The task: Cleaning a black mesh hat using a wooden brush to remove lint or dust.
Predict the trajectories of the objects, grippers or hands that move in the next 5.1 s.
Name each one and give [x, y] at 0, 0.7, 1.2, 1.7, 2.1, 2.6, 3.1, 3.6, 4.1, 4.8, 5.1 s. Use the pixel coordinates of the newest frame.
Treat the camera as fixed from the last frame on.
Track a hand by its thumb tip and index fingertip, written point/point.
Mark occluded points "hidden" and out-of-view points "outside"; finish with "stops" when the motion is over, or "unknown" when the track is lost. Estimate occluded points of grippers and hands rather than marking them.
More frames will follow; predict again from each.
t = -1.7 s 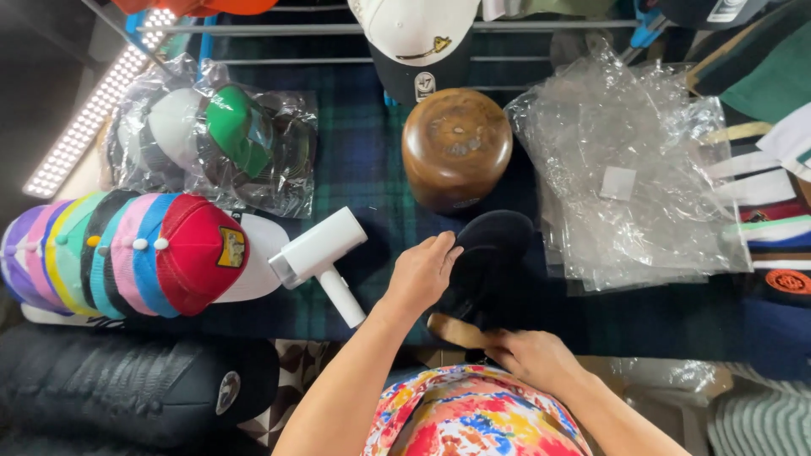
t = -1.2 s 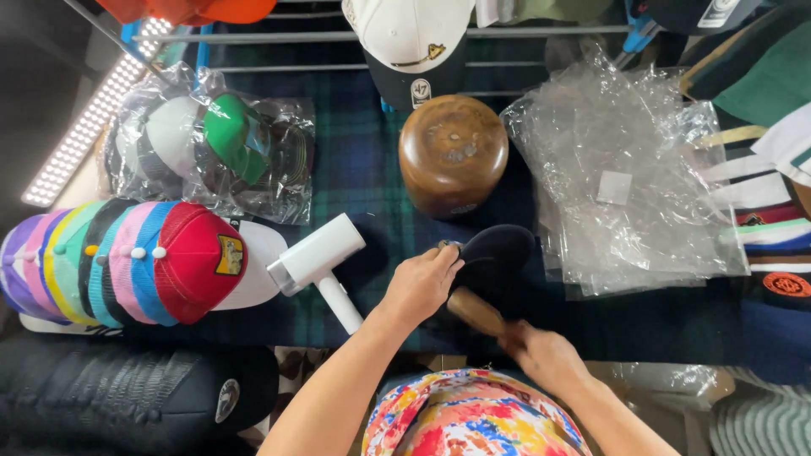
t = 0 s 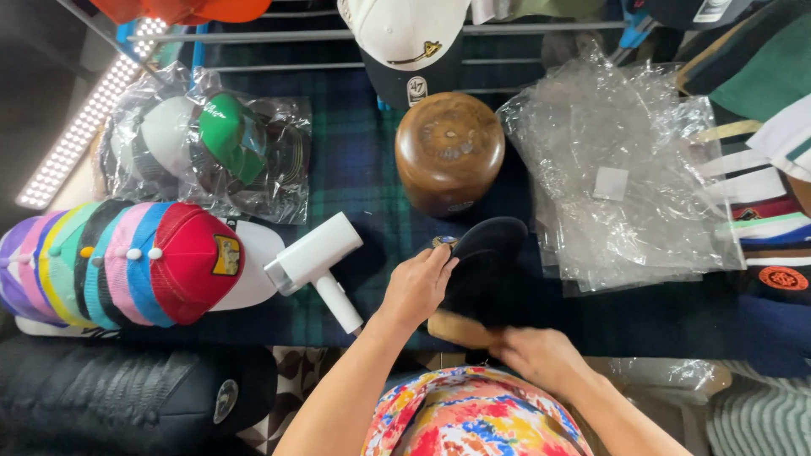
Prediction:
black mesh cap: [482, 266] [471, 257] [475, 247] [478, 254] [478, 248] [476, 248] [477, 259] [472, 259] [478, 262] [458, 258] [448, 271]
wooden brush: [464, 332] [492, 286] [494, 286] [465, 326] [485, 278] [481, 272] [451, 318] [476, 341] [455, 316] [494, 294] [497, 287]
left hand: [454, 263]/[445, 261] [446, 250]/[436, 245] [458, 234]/[446, 238] [457, 238]/[447, 241] [454, 240]/[453, 225] [452, 246]/[449, 230] [453, 246]/[450, 231] [445, 238]/[437, 219] [444, 240]/[437, 234] [416, 254]/[406, 259] [435, 327]/[427, 326]
right hand: [496, 353]/[502, 345] [512, 316]/[516, 311] [517, 319]/[517, 315] [496, 347]/[494, 335] [503, 312]/[511, 303] [500, 301]/[507, 295] [477, 333]/[478, 324] [510, 360]/[508, 350] [479, 336]/[488, 331] [519, 330]/[517, 332] [521, 313]/[522, 312]

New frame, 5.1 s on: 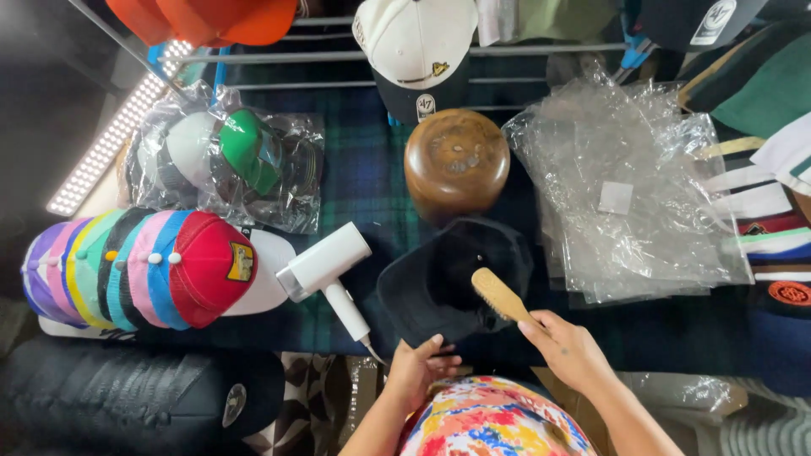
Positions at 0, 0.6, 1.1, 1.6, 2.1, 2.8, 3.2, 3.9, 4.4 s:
black mesh cap: [454, 281] [457, 284] [458, 284] [468, 280] [466, 289] [458, 315] [458, 308] stops
wooden brush: [502, 298] [508, 281] [482, 296] [453, 299] [458, 289] [466, 300] [492, 279] [490, 294] [460, 311]
left hand: [440, 336]/[433, 336] [432, 326]/[424, 317] [439, 332]/[422, 319] [441, 330]/[421, 316] [441, 329]/[438, 324] [420, 310]/[412, 301] [421, 330]/[408, 320] [418, 318]/[403, 306] [415, 321]/[398, 311]
right hand: [524, 323]/[527, 324] [520, 305]/[526, 298] [504, 319]/[516, 324] [479, 320]/[471, 304] [482, 316]/[471, 296] [491, 317]/[504, 316] [502, 300]/[518, 303] [513, 314]/[528, 323] [482, 335]/[499, 342]

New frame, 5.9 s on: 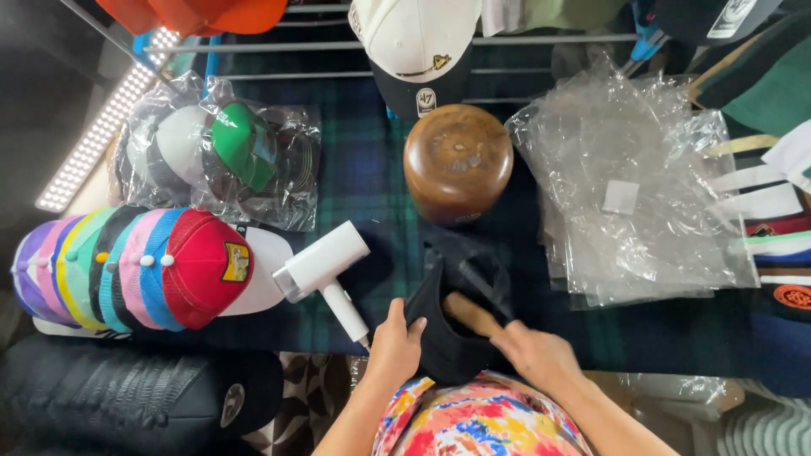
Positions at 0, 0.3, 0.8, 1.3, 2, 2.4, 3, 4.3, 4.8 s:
black mesh cap: [456, 308] [458, 309] [471, 303] [464, 301] [456, 303] [460, 307] [453, 294] [455, 292] [457, 281]
wooden brush: [474, 315] [478, 307] [514, 275] [508, 274] [482, 327] [507, 286] [489, 293] [505, 282] [510, 276]
left hand: [421, 318]/[409, 312] [422, 316]/[411, 311] [424, 315]/[414, 297] [423, 336]/[406, 326] [418, 331]/[409, 327] [417, 323]/[406, 318] [413, 308]/[403, 299] [402, 312]/[398, 294] [434, 296]/[389, 264]
right hand: [497, 342]/[516, 343] [501, 334]/[518, 339] [526, 303]/[539, 317] [520, 305]/[532, 315] [515, 361]/[507, 350] [519, 315]/[537, 329] [507, 323]/[519, 329] [528, 313]/[542, 325] [526, 303]/[537, 322]

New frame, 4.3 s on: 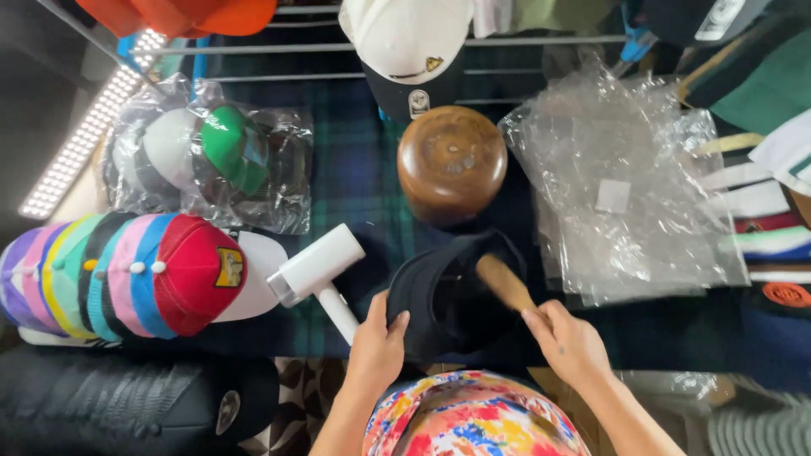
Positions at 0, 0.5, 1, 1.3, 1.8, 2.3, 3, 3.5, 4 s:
black mesh cap: [456, 294] [458, 282] [467, 288] [467, 291] [470, 298] [475, 303] [483, 306] [489, 307] [490, 295]
wooden brush: [506, 284] [510, 278] [450, 363] [465, 363] [542, 269] [490, 256] [482, 264] [448, 303] [443, 331]
left hand: [403, 313]/[398, 295] [434, 297]/[390, 265] [441, 256]/[432, 254] [443, 257]/[435, 259] [424, 287]/[425, 270] [443, 335]/[432, 305] [450, 340]/[440, 315] [454, 344]/[445, 321] [458, 344]/[463, 332]
right hand: [528, 315]/[542, 327] [526, 305]/[537, 324] [479, 371]/[488, 368] [493, 372]/[511, 372] [564, 307]/[569, 325] [499, 288]/[504, 309] [504, 291]/[501, 307] [473, 322]/[484, 336] [470, 346]/[489, 354]

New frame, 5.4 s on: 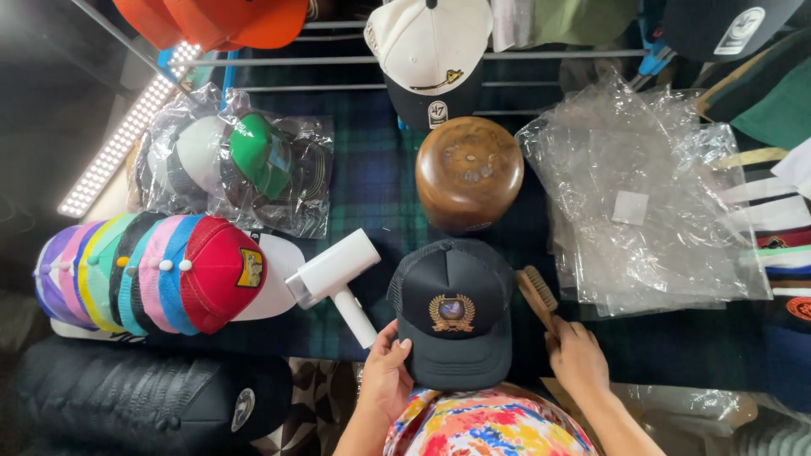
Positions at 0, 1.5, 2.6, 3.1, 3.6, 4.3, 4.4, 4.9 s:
black mesh cap: [452, 310] [466, 207] [471, 284] [471, 281] [470, 280] [469, 271] stops
wooden brush: [539, 298] [524, 290] [524, 290] [524, 290] [537, 308] [573, 243] [539, 232] [496, 195]
left hand: [410, 339]/[403, 320] [411, 154]/[421, 139] [407, 242]/[424, 235] [429, 323]/[424, 317] [428, 328]/[420, 325] [477, 325]/[495, 311] [468, 329]/[494, 318] [494, 327]/[513, 301]
right hand: [550, 336]/[554, 317] [512, 143]/[503, 143] [526, 224]/[515, 227] [515, 314]/[512, 303] [540, 339]/[557, 314] [603, 286]/[597, 254] [578, 277]/[577, 241] [536, 240]/[524, 208]

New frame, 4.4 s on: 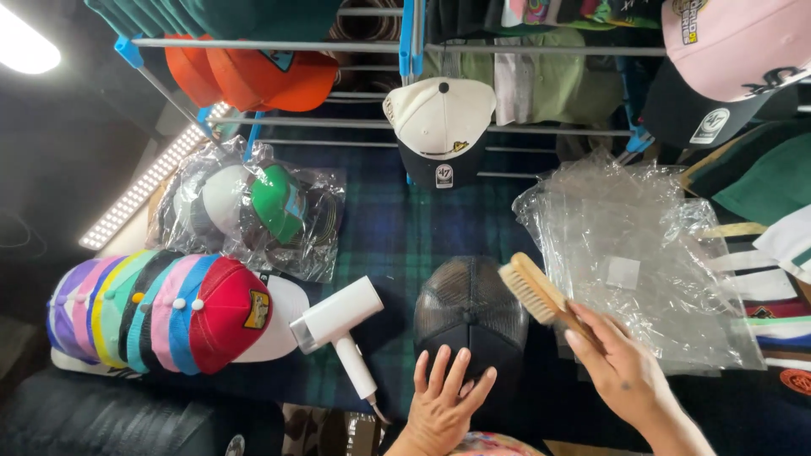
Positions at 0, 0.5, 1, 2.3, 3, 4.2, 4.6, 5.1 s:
wooden brush: [537, 293] [498, 256] [511, 252] [505, 271] [539, 349] [518, 268] [544, 340] [465, 287]
left hand: [467, 382]/[493, 372] [492, 382]/[512, 357] [503, 372]/[515, 360] [490, 375]/[515, 359] [489, 382]/[515, 361] [497, 374]/[515, 358] [491, 384]/[517, 364] [445, 319]/[432, 335]
right hand: [574, 338]/[573, 303] [534, 299]/[524, 269] [540, 280]/[534, 256] [536, 308]/[530, 282] [546, 376]/[539, 365] [544, 308]/[543, 282] [557, 369]/[558, 355] [471, 367]/[470, 344]

